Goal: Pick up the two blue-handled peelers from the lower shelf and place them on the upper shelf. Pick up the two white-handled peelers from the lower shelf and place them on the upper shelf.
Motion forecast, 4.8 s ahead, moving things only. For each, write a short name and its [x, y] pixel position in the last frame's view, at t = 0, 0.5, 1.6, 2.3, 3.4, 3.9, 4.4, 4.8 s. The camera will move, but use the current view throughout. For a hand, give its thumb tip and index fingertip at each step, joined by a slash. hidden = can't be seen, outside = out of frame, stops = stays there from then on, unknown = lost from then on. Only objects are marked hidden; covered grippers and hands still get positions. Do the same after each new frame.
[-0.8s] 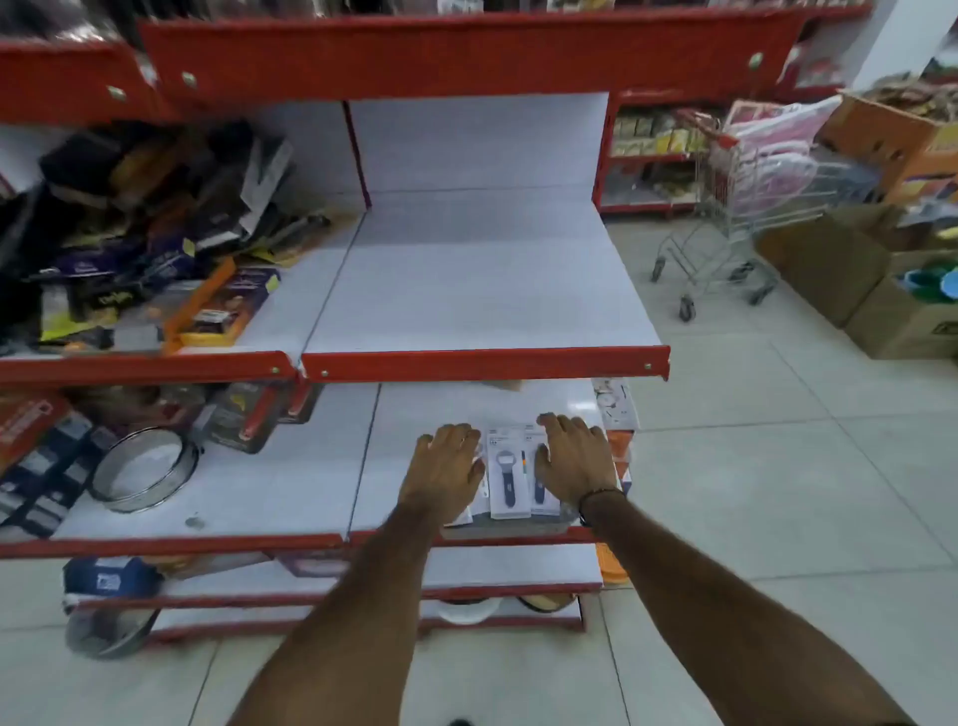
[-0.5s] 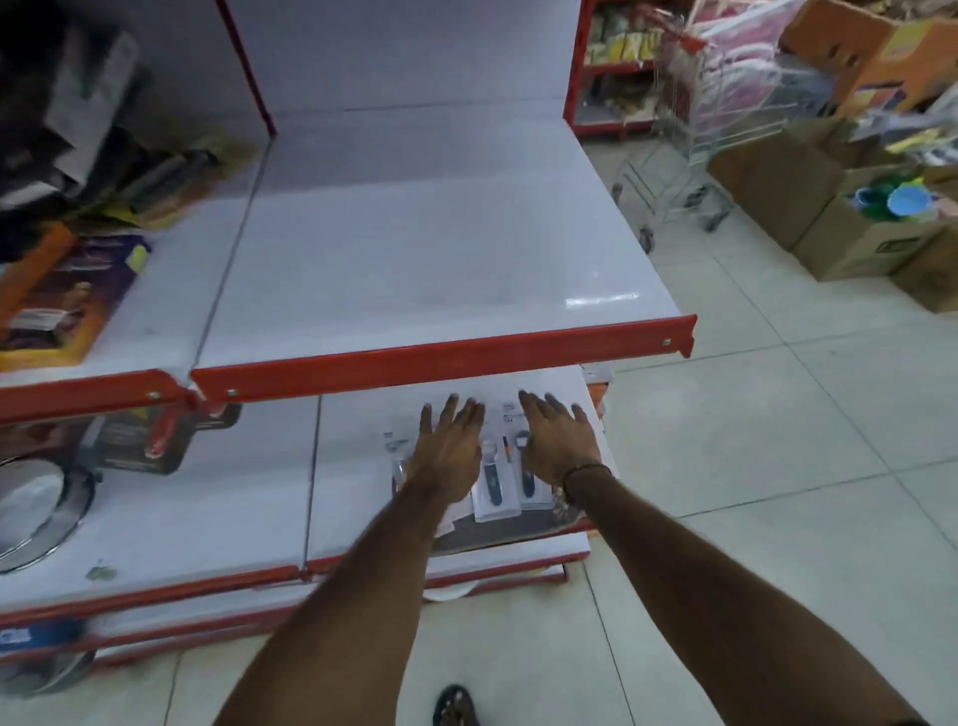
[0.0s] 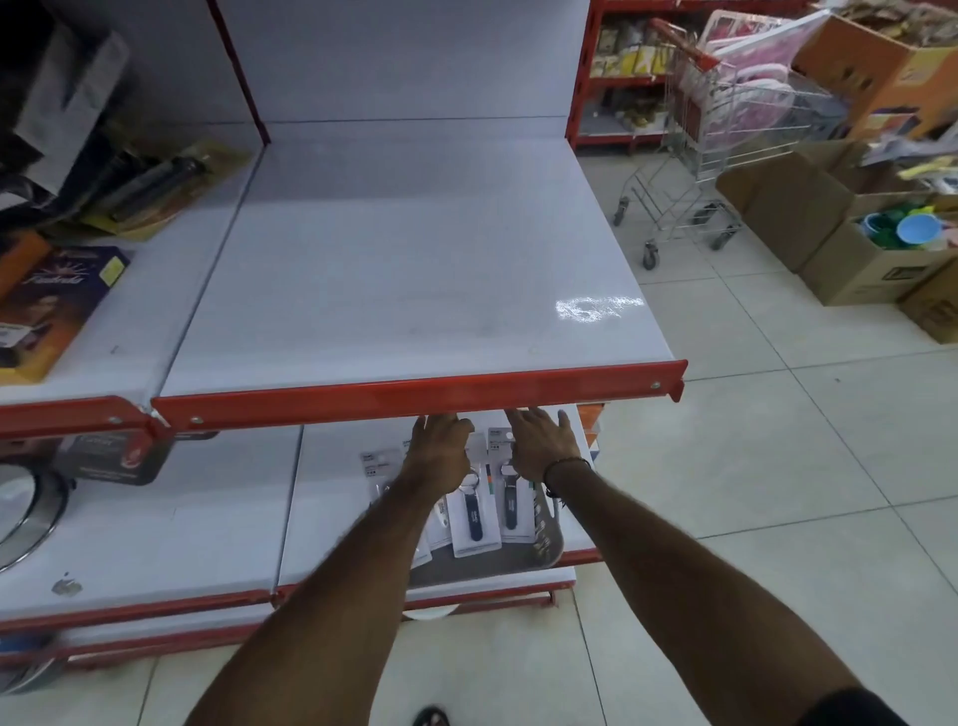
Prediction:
blue-handled peeler pack: [472, 504] [475, 512] [269, 312] [270, 338] stops
blue-handled peeler pack: [510, 491] [516, 502] [343, 298] [327, 328] [334, 338] stops
white-handled peeler pack: [383, 482] [383, 482] [383, 482] [383, 482] [403, 517] [407, 531] [398, 497] [370, 287]
white-handled peeler pack: [436, 519] [436, 519] [436, 519] [436, 519] [441, 499] [456, 514] [510, 486] [494, 298]
left hand: [459, 467]/[465, 436] [460, 476]/[473, 458] [240, 233]/[264, 228] [234, 297]/[239, 261] [382, 492]/[380, 466] [393, 487]/[404, 471] [388, 396]/[403, 350] [329, 198]/[371, 171]
right hand: [517, 450]/[507, 401] [533, 463]/[516, 446] [346, 209]/[328, 200] [350, 276]/[343, 266] [430, 453]/[425, 418] [465, 479]/[456, 456] [518, 366]/[507, 348] [525, 187]/[503, 181]

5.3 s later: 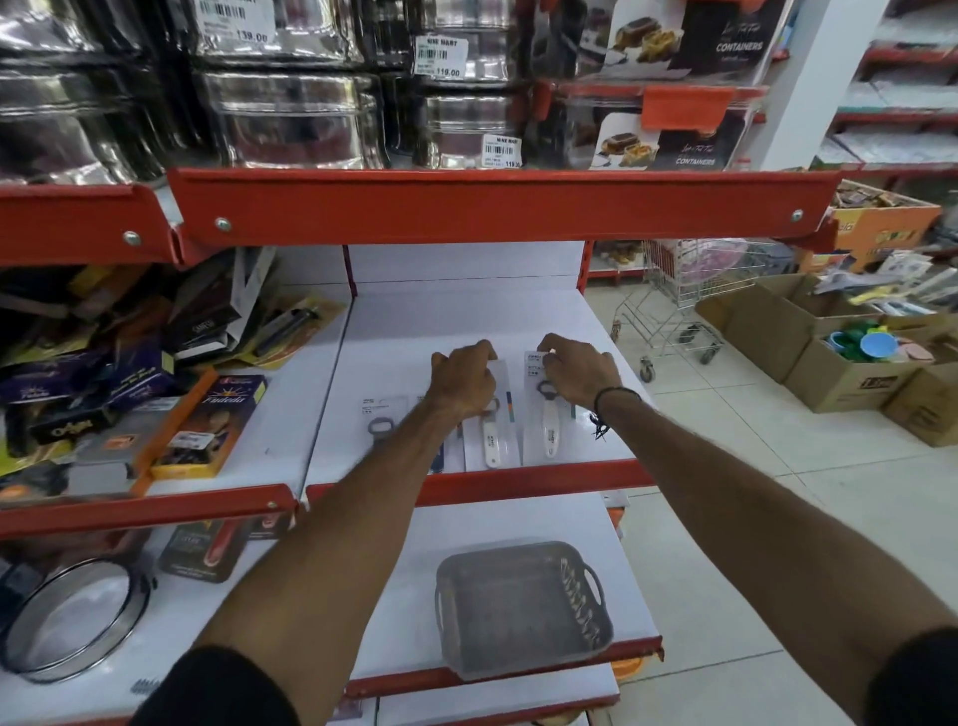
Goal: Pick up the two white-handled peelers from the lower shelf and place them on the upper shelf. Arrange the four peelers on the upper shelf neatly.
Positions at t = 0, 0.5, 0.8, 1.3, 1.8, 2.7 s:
white-handled peeler pack: [491, 421] [489, 440] [489, 440] [489, 440] [487, 431] [489, 431]
white-handled peeler pack: [549, 409] [543, 436] [543, 436] [543, 436] [543, 436] [545, 426]
left hand: [474, 372]/[492, 365] [398, 423]/[401, 394] [379, 461]/[385, 413] [378, 462]/[386, 412] [438, 448]/[437, 406] [496, 448]/[480, 410]
right hand: [554, 360]/[540, 355] [469, 415]/[466, 383] [450, 458]/[436, 410] [444, 459]/[431, 410] [501, 452]/[484, 402] [556, 447]/[541, 395]

